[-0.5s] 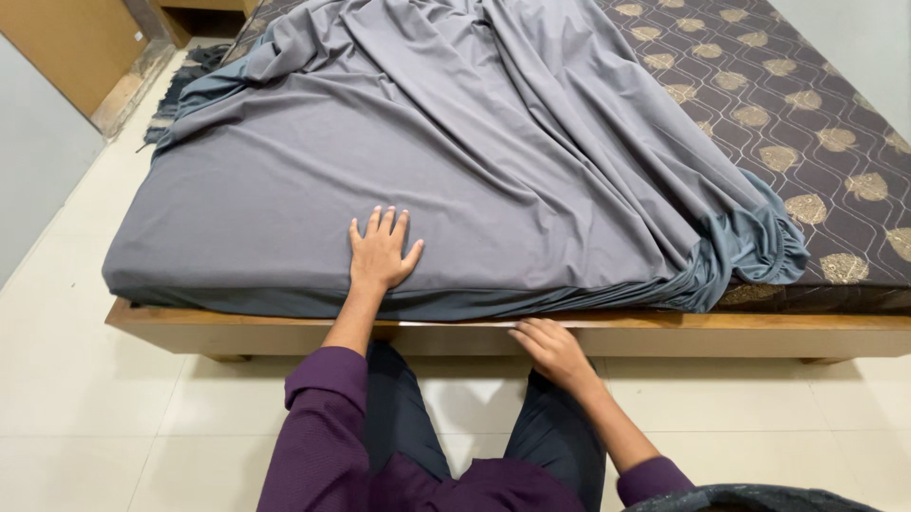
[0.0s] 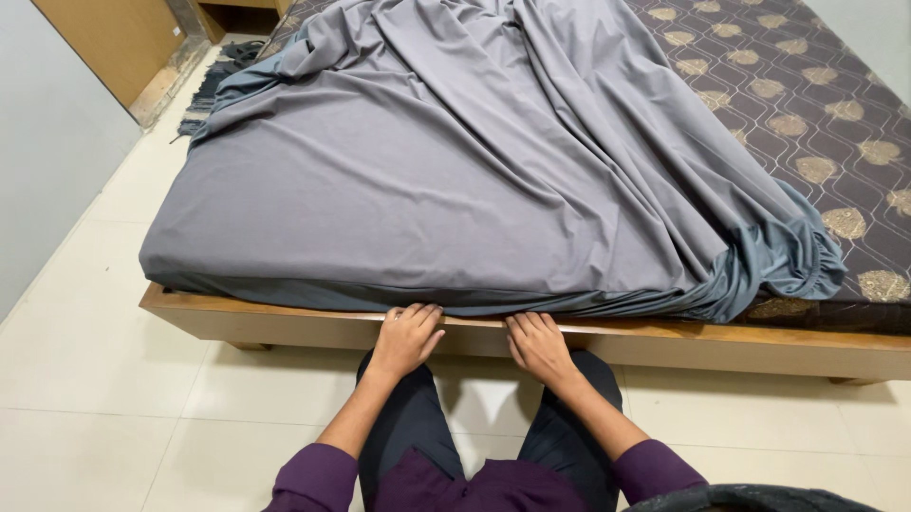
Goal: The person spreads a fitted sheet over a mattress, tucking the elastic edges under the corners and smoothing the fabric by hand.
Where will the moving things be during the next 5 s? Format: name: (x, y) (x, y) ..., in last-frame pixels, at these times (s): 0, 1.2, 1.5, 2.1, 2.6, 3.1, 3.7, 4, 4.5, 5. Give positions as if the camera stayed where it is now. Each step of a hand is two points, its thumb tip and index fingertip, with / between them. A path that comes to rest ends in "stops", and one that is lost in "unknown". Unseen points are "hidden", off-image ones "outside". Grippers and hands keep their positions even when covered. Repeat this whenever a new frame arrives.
grey fitted sheet: (477, 164) (477, 168) (475, 160) (475, 167) (477, 172) (482, 172) (478, 171) (482, 167) (466, 170) (464, 180)
left hand: (441, 332)/(438, 309) (462, 348)/(454, 309) (441, 347)/(439, 315) (433, 323)/(437, 304) (451, 340)/(444, 315) (465, 351)/(449, 322) (392, 342)/(369, 316) (385, 336)/(371, 308) (340, 333)/(318, 311) (295, 330)/(275, 315)
right hand: (513, 342)/(507, 318) (474, 336)/(503, 328) (479, 349)/(485, 317) (499, 313)/(496, 304) (488, 332)/(494, 314) (474, 336)/(503, 331) (441, 356)/(456, 309) (437, 354)/(459, 314) (359, 373)/(365, 315) (360, 358)/(356, 314)

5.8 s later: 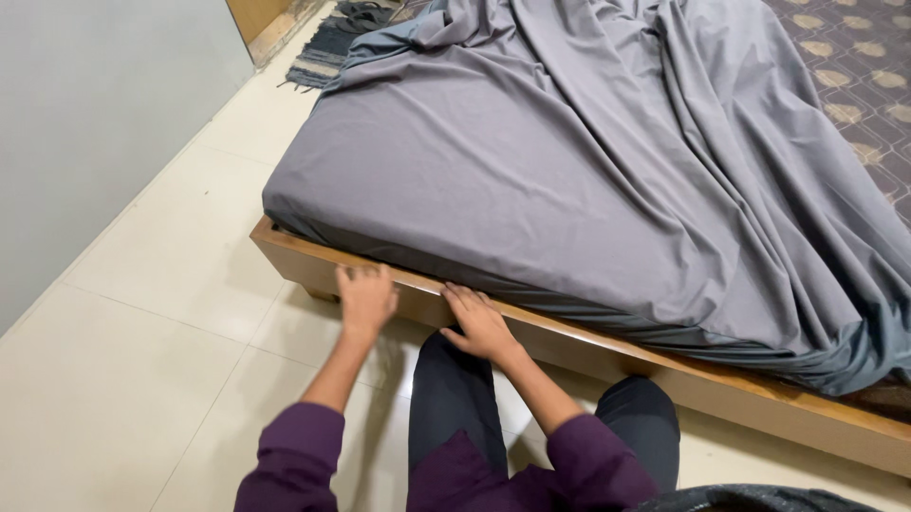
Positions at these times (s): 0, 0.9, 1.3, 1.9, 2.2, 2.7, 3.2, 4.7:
grey fitted sheet: (591, 171) (596, 154) (605, 158) (586, 153) (582, 153) (584, 155) (595, 154) (582, 139)
left hand: (395, 291)/(379, 268) (525, 337)/(524, 298) (560, 258)/(556, 230) (550, 254)/(548, 221) (548, 254)/(547, 221) (549, 253)/(547, 218) (544, 254)/(544, 220) (396, 154)/(381, 129)
right hand: (443, 335)/(443, 286) (575, 347)/(606, 317) (654, 294)/(667, 274) (727, 332)/(740, 344) (749, 344)/(750, 354) (790, 357)/(778, 371) (683, 265)/(685, 240) (701, 271)/(713, 239)

